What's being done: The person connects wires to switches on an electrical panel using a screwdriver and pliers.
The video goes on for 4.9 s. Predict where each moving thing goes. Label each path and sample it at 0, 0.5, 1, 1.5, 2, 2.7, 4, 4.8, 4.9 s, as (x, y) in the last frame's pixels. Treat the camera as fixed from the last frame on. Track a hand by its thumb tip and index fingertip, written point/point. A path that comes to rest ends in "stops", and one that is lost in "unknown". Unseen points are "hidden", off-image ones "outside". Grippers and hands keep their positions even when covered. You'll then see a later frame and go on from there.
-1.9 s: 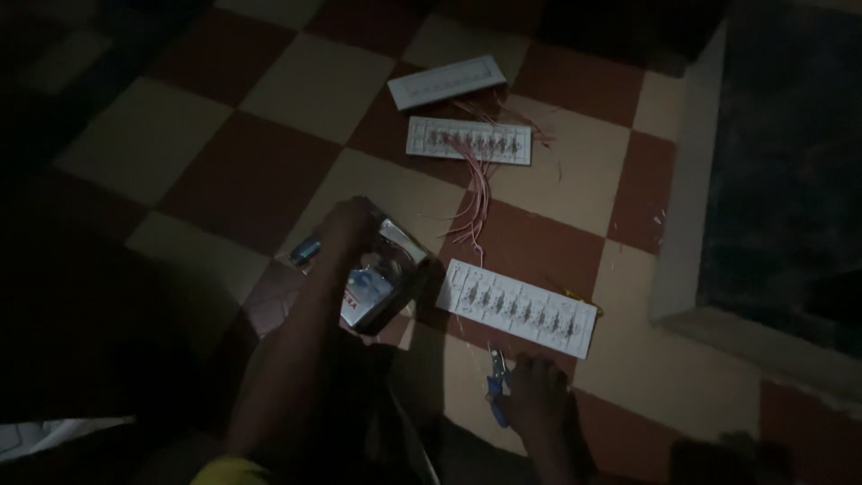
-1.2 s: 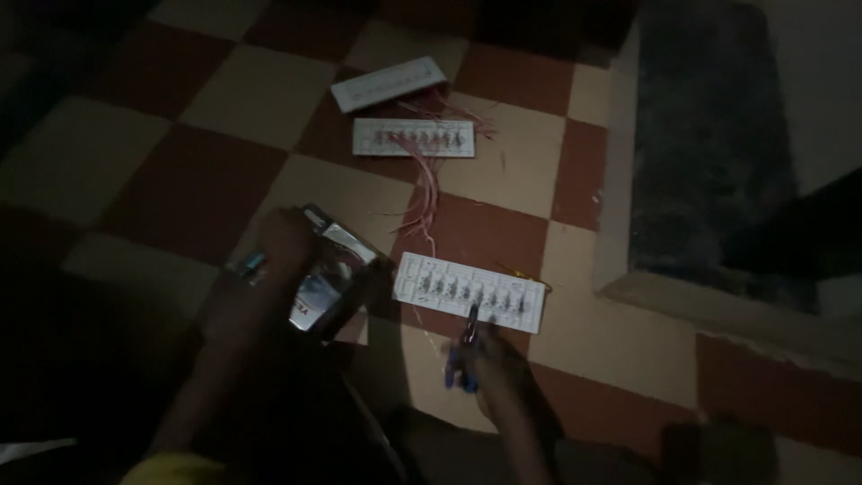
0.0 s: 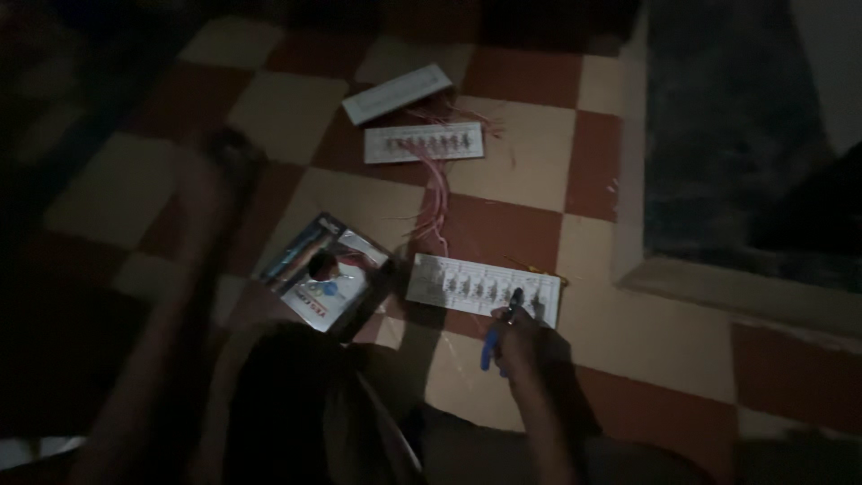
blue-handled pliers: (502, 327) (527, 304) (521, 294) (515, 294) (513, 290) (620, 335) (559, 298) stops
long red wire: (285, 222) (393, 333) (389, 332) (380, 327) (388, 322) (396, 312) (396, 300) stops
left hand: (276, 161)/(282, 165) (496, 285)/(490, 288) (496, 293)/(498, 295) (499, 294)/(502, 292) (504, 299)/(487, 290) (517, 274)/(511, 279) (503, 292)/(511, 283) stops
right hand: (498, 317)/(496, 315) (525, 325)/(528, 315) (512, 315)/(512, 296) (513, 317)/(518, 298) (516, 316)/(517, 301) (570, 313)/(583, 306) (536, 295)/(535, 296) (541, 295)/(530, 305) (526, 298)/(540, 296)

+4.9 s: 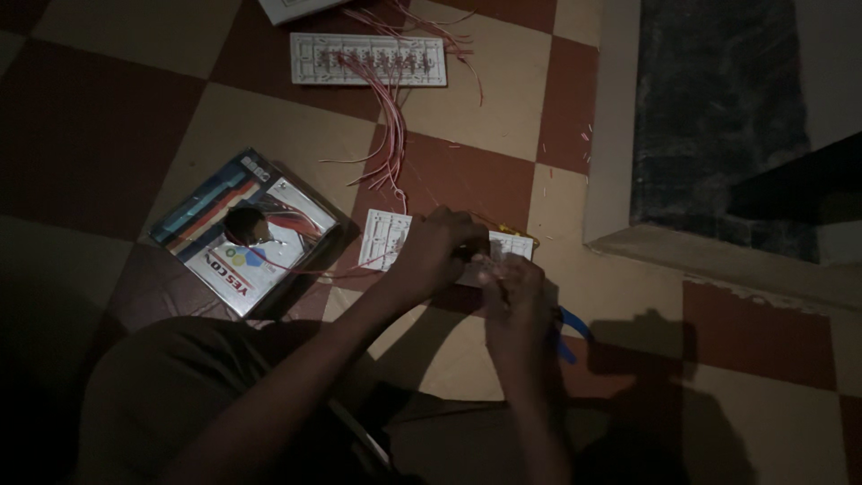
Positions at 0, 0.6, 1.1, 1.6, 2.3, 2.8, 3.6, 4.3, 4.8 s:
yellow screwdriver: (512, 229) (512, 229) (512, 229) (512, 229) (512, 229) (512, 229) (532, 208) (511, 239) (490, 235)
white switch panel: (446, 248) (446, 248) (446, 248) (446, 248) (446, 248) (446, 248) (432, 240) (416, 247) (412, 250)
long red wire: (338, 275) (339, 263) (344, 269) (348, 264) (359, 282) (350, 285) (348, 275) (319, 276) (318, 282)
left hand: (471, 257)/(478, 250) (477, 281)/(478, 261) (471, 263)/(483, 254) (481, 269)/(487, 261) (484, 283)/(477, 280) (477, 261)/(473, 251) (480, 273)/(483, 253) (457, 241)/(465, 229) (455, 253)/(462, 238)
right hand: (493, 269)/(506, 263) (491, 268)/(499, 263) (517, 277)/(501, 268) (512, 278)/(503, 270) (496, 283)/(494, 285) (536, 235)/(544, 222) (547, 215)/(542, 199) (512, 245)/(534, 220) (492, 238)/(504, 216)

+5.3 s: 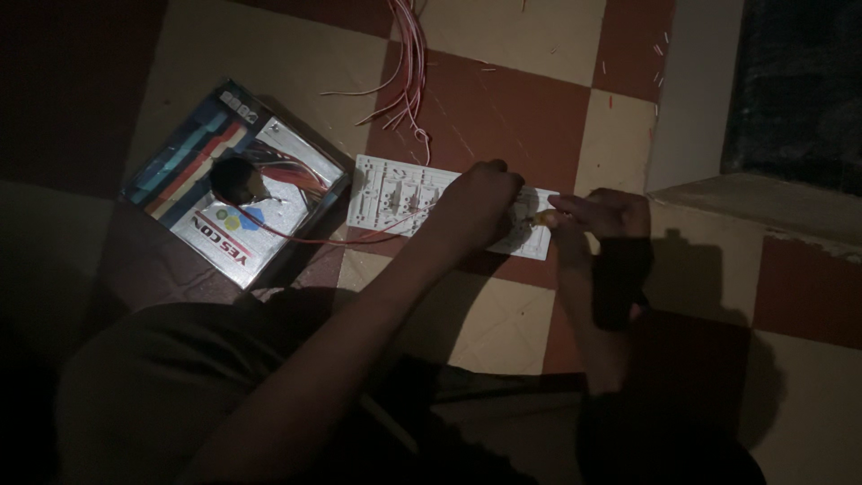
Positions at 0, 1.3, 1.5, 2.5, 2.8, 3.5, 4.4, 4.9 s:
yellow screwdriver: (544, 218) (561, 221) (560, 221) (555, 225) (554, 217) (550, 219) (549, 214) (531, 221)
right hand: (553, 214)/(559, 200) (556, 217)/(566, 204) (558, 223)/(567, 207) (548, 224)/(565, 214) (542, 226)/(554, 206) (546, 214)/(563, 201) (553, 212)/(564, 194) (540, 207)/(541, 184)

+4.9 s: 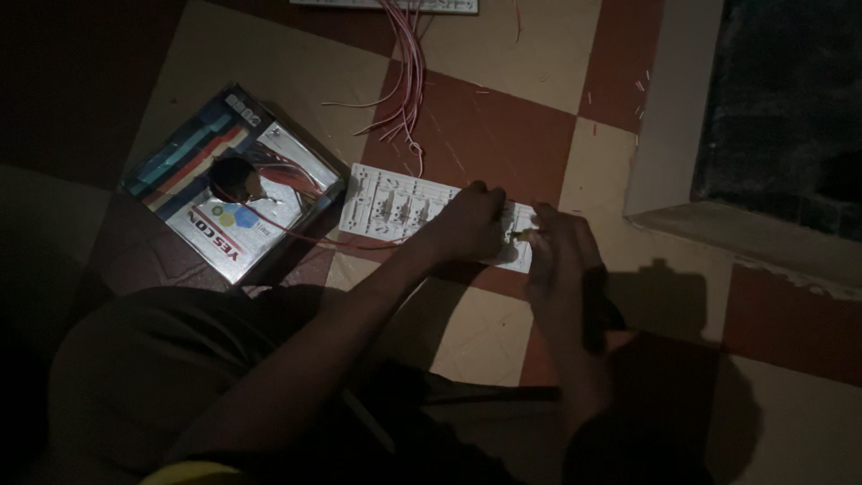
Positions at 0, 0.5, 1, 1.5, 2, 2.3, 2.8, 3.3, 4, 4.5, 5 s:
yellow screwdriver: (527, 236) (530, 242) (522, 236) (540, 251) (540, 262) (543, 261) (538, 269) (536, 274) (523, 254) stops
white switch panel: (439, 217) (441, 218) (438, 217) (457, 215) (464, 217) (460, 213) (456, 220) (441, 231) stops
long red wire: (347, 247) (352, 245) (350, 251) (364, 250) (375, 248) (372, 242) (369, 252) (342, 262) stops
left hand: (503, 241)/(498, 211) (497, 255)/(503, 208) (500, 240)/(504, 205) (523, 249)/(523, 225) (523, 241)/(521, 188) (521, 241)/(520, 205) (520, 266)/(521, 200) (506, 219)/(515, 186) (508, 239)/(520, 187) (509, 233)/(524, 185) (513, 244)/(521, 196)
right hand: (535, 225)/(537, 204) (525, 240)/(532, 202) (526, 250)/(525, 211) (531, 248)/(544, 236) (530, 273)/(546, 269) (527, 258)/(547, 263) (523, 274)/(537, 278) (527, 275)/(540, 275) (524, 266)/(522, 290) (526, 267)/(516, 287) (519, 262)/(524, 279)

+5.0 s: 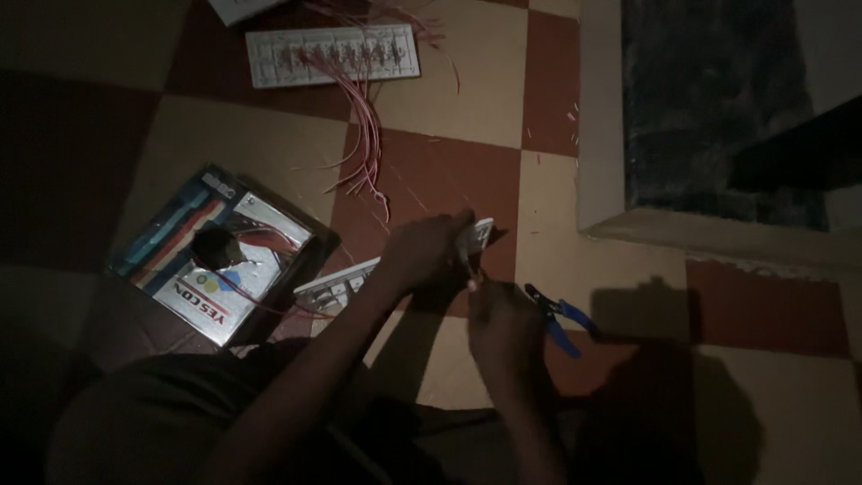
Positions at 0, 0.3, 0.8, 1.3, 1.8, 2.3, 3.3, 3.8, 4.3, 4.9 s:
yellow screwdriver: (474, 276) (488, 285) (487, 282) (483, 277) (506, 288) (528, 251) (515, 243) stops
white switch panel: (395, 265) (402, 265) (400, 268) (398, 268) (400, 263) (407, 259) (406, 266) (412, 252) (422, 229) (429, 181)
long red wire: (302, 314) (302, 314) (302, 314) (302, 314) (302, 314) (302, 314) (318, 301) (350, 308) (416, 294) (430, 304)
left hand: (468, 267)/(467, 222) (471, 259)/(470, 222) (468, 268)/(475, 218) (471, 263)/(475, 219) (468, 262)/(470, 221) (449, 257)/(453, 222) (453, 248)/(450, 234) (439, 305)/(432, 297) (387, 321)/(393, 301) (387, 367)/(384, 358)
right hand: (474, 283)/(483, 298) (476, 287)/(497, 290) (480, 289)/(477, 293) (473, 289)/(484, 295) (494, 284)/(501, 293) (513, 265)/(531, 240) (480, 268)/(478, 243) (480, 266)/(476, 246) (465, 270)/(480, 219) (457, 245)/(481, 212)

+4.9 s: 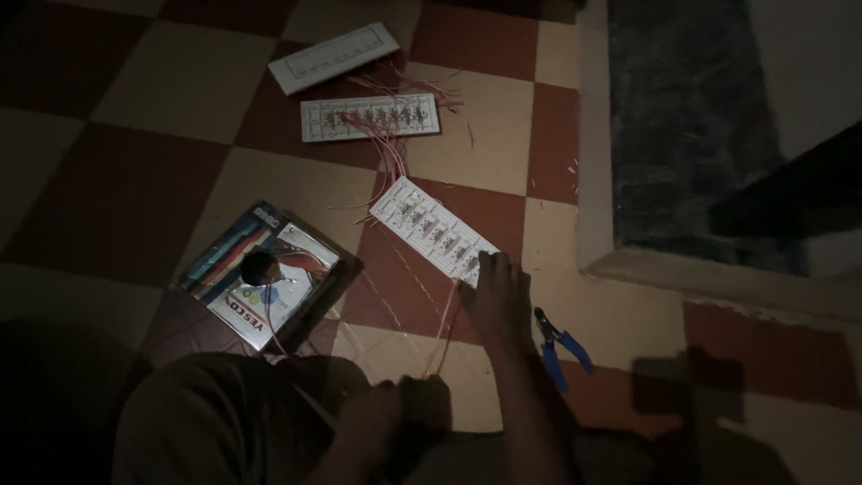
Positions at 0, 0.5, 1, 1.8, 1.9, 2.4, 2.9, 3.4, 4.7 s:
blue-handled pliers: (558, 346) (557, 369) (414, 453) (398, 459) (402, 458) (409, 454) (399, 461) (417, 434) (406, 446)
white switch panel: (436, 233) (440, 264) stops
long red wire: (438, 344) (424, 361) (405, 378) (407, 397) (408, 400) (413, 413) (410, 416) (379, 419) (308, 449)
left hand: (397, 407)/(395, 398) (393, 383)/(389, 379) (394, 376)/(390, 369) (396, 381)/(383, 363) (395, 385)/(384, 366) (385, 399)/(387, 396) (395, 393)/(390, 392) (387, 393)/(389, 383) (409, 416)/(385, 393)
right hand: (462, 288)/(482, 260) (550, 357)/(566, 347) (426, 422)/(423, 391) (406, 428)/(412, 406) (412, 421)/(418, 406) (414, 418)/(414, 397) (399, 430)/(403, 396) (417, 410)/(425, 402) (419, 421)/(421, 403)

